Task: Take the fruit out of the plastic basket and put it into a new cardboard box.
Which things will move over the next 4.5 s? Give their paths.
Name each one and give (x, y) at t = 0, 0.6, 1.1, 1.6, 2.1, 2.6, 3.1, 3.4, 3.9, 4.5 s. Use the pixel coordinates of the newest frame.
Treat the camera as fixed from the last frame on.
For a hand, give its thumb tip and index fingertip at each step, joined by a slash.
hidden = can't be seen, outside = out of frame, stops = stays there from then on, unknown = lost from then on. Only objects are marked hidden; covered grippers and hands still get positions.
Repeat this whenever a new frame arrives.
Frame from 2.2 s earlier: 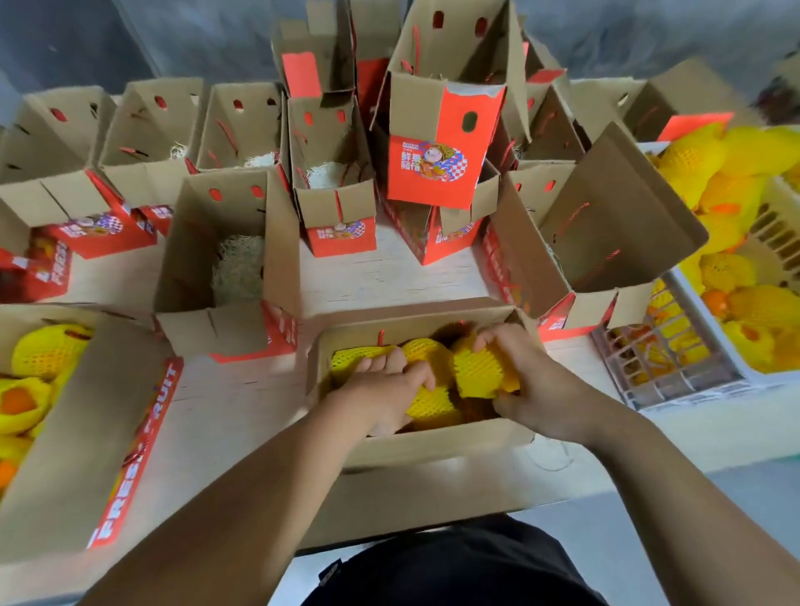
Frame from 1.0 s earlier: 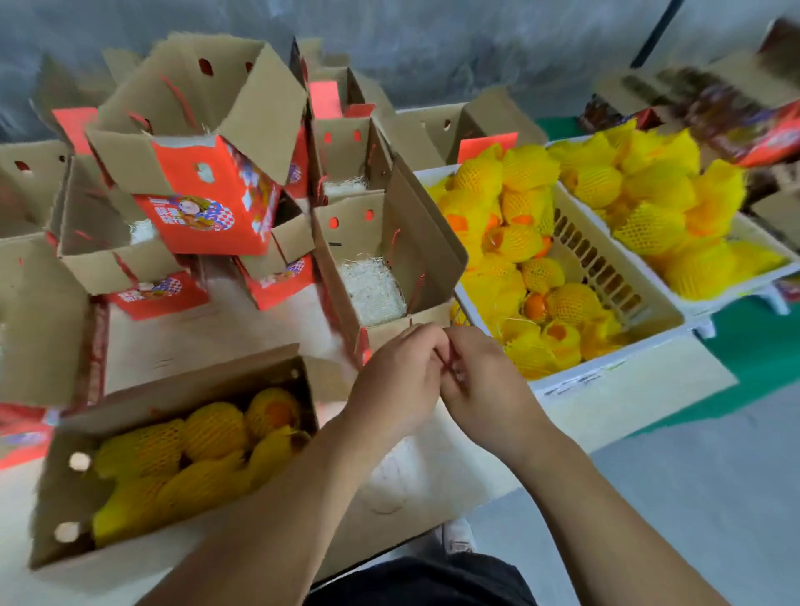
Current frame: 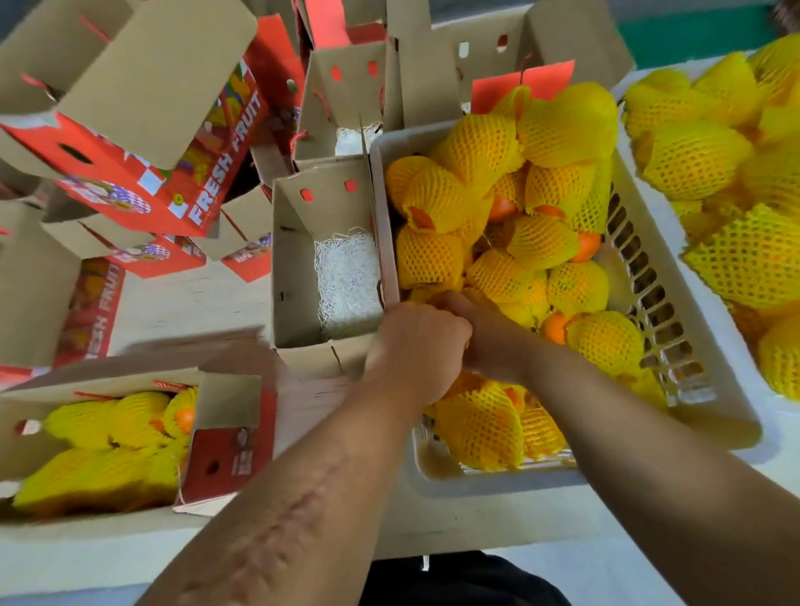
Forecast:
fruit in yellow foam net: (494, 324) (494, 305) (485, 320) (521, 310) (512, 297) (503, 323) (500, 327) (497, 331) (495, 324) (494, 323)
left hand: (457, 337)/(453, 346) (488, 322)/(471, 262) (482, 339)/(469, 310) (521, 360)/(463, 332) (473, 320)/(459, 334) (505, 368)/(500, 272) (524, 378)/(474, 304) (523, 381)/(490, 272) (523, 370)/(485, 292) (515, 367)/(476, 288)
right hand: (438, 363)/(428, 308) (488, 325)/(486, 289) (474, 353)/(474, 300) (510, 335)/(520, 288) (497, 326)/(526, 276) (502, 318)/(483, 295) (518, 328)/(490, 301) (508, 343)/(483, 328) (508, 328)/(494, 290) (551, 160)/(553, 101)

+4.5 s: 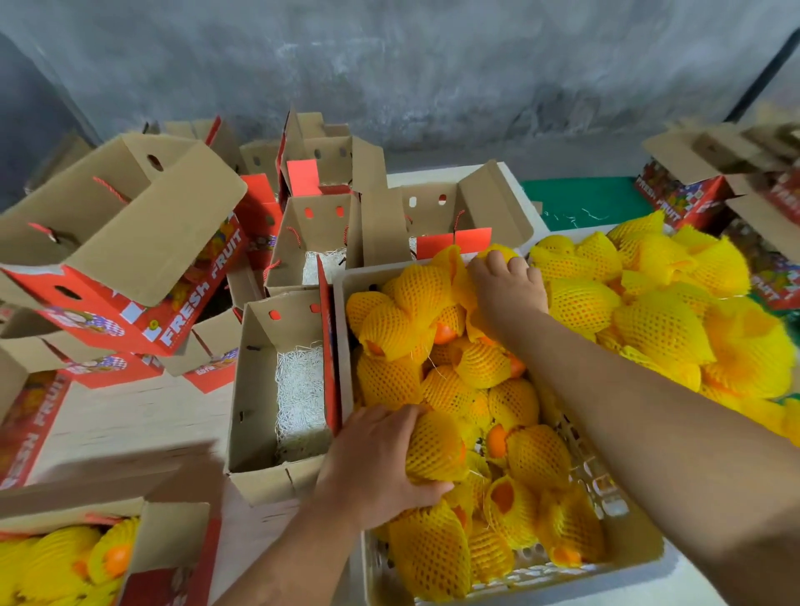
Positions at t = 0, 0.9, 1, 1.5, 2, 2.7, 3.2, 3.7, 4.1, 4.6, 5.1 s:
fruit in yellow foam net: (435, 446) (274, 387) (190, 423) outside outside outside outside outside stops
fruit in yellow foam net: (485, 281) (368, 396) (285, 432) outside outside outside outside outside stops
left hand: (456, 488)/(422, 409) (273, 381)/(271, 318) (166, 425)/(207, 348) outside outside outside outside outside (158, 561)/(187, 532) (425, 350)/(426, 315) (409, 346)/(379, 307)
right hand: (479, 299)/(476, 257) (384, 394)/(359, 333) (291, 430)/(282, 365) outside outside outside outside outside (155, 557)/(178, 494) (418, 368)/(438, 307) (432, 351)/(413, 275)

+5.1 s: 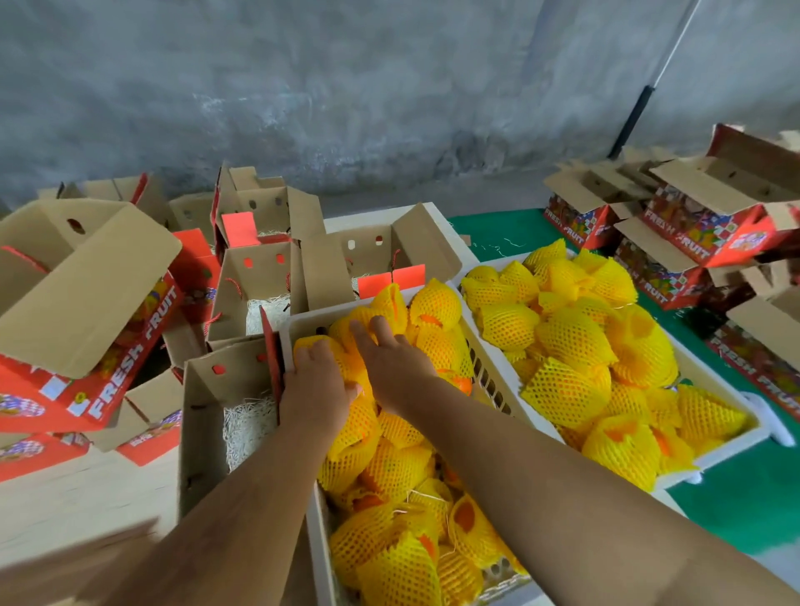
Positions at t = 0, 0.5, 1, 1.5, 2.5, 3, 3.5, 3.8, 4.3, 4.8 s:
fruit in yellow foam net: (335, 365) (338, 376) (341, 382) outside outside outside outside outside outside outside
fruit in yellow foam net: (360, 335) (376, 357) (404, 391) (105, 537) outside outside outside outside outside outside
left hand: (360, 383)/(328, 349) (369, 393)/(335, 355) (353, 370)/(336, 352) outside/(15, 512) outside outside outside outside outside outside
right hand: (383, 385)/(358, 316) (397, 387)/(381, 331) (381, 388)/(406, 359) outside/(105, 503) outside outside outside outside outside outside

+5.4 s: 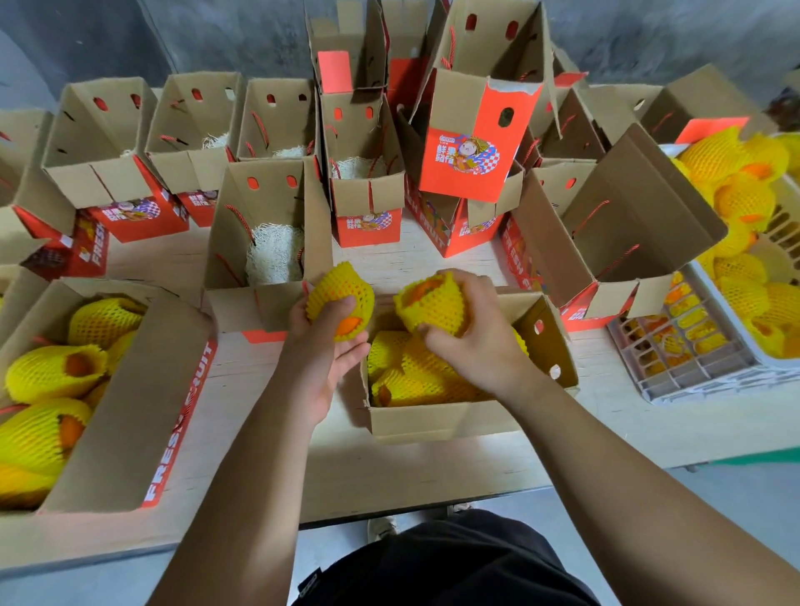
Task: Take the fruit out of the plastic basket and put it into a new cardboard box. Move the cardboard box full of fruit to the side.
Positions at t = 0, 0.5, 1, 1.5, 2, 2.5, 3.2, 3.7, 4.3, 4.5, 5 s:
red cardboard fruit box: (469, 369) (469, 369) (469, 369) (469, 369) (469, 369) (466, 362) (278, 324) outside outside (36, 354) (36, 354)
fruit in yellow foam net: (431, 305) (408, 350) hidden hidden hidden outside outside outside outside outside hidden
fruit in yellow foam net: (340, 301) (349, 311) (408, 310) (656, 284) (749, 256) hidden hidden hidden hidden hidden hidden
left hand: (352, 299)/(334, 292) (365, 311)/(333, 292) (432, 337)/(388, 277) (537, 322)/(544, 293) (487, 314)/(492, 300) (367, 360)/(351, 334) (57, 380)/(77, 341) outside outside (55, 200)/(81, 180) (464, 93)/(491, 63)
right hand: (422, 330)/(441, 277) (371, 392)/(374, 343) (459, 302)/(453, 276) (638, 283)/(666, 277) (718, 287)/(739, 261) (539, 360)/(522, 318) (423, 279)/(398, 255) outside outside (73, 232)/(43, 175) (482, 102)/(501, 28)

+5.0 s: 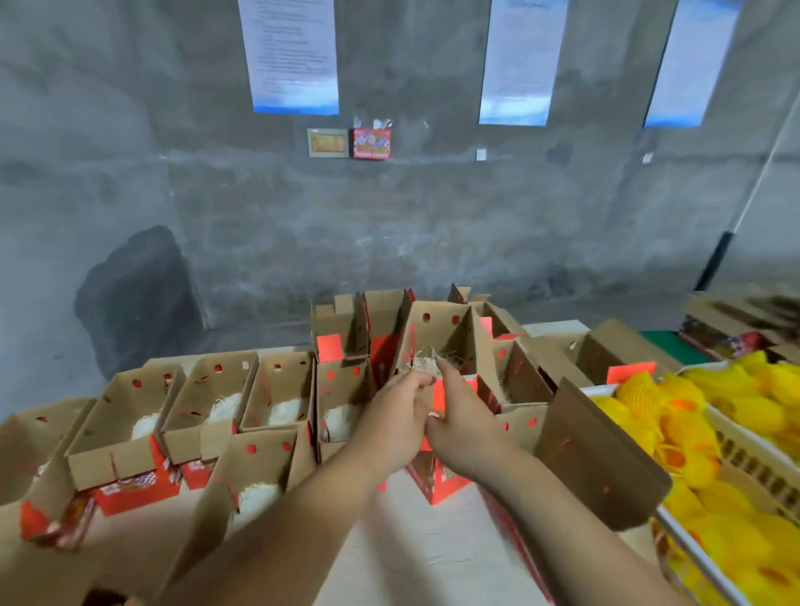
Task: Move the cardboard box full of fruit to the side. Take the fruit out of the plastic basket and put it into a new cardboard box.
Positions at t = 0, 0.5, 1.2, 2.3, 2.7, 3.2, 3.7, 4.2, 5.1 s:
red cardboard fruit box: (440, 356) (439, 369) (461, 470) outside stops
left hand: (415, 401)/(432, 378) (452, 391)/(461, 376) (485, 520)/(451, 413) outside (754, 537)/(754, 532) (737, 515)/(671, 499) (736, 492)/(668, 460) (719, 484)/(660, 439) (724, 501)/(671, 462)
right hand: (427, 412)/(435, 360) (492, 407)/(482, 364) (574, 419)/(565, 415) outside/(616, 589) (769, 541)/(747, 512) (705, 500)/(689, 456) (710, 456)/(698, 460) (692, 467)/(673, 448) (686, 470)/(703, 463)

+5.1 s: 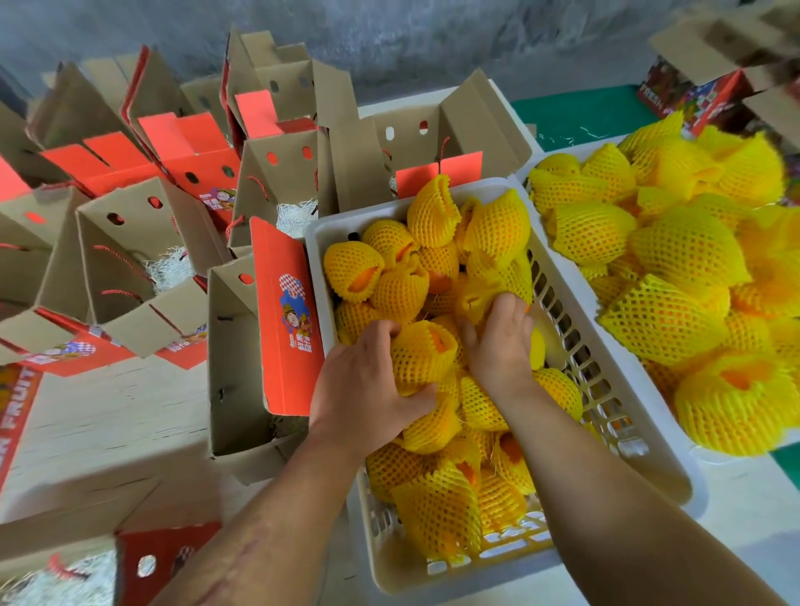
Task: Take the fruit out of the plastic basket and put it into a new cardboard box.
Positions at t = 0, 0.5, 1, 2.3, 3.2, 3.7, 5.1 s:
fruit in yellow foam net: (422, 354) (417, 349) (397, 397) hidden (32, 579) stops
fruit in yellow foam net: (490, 290) (491, 310) (485, 383) outside outside outside outside
left hand: (441, 387)/(398, 333) (444, 378)/(398, 302) (427, 432)/(391, 358) outside/(52, 562) outside outside outside
right hand: (464, 322)/(492, 310) (462, 319)/(519, 296) (460, 377)/(462, 344) outside/(8, 604) outside outside outside/(14, 582)

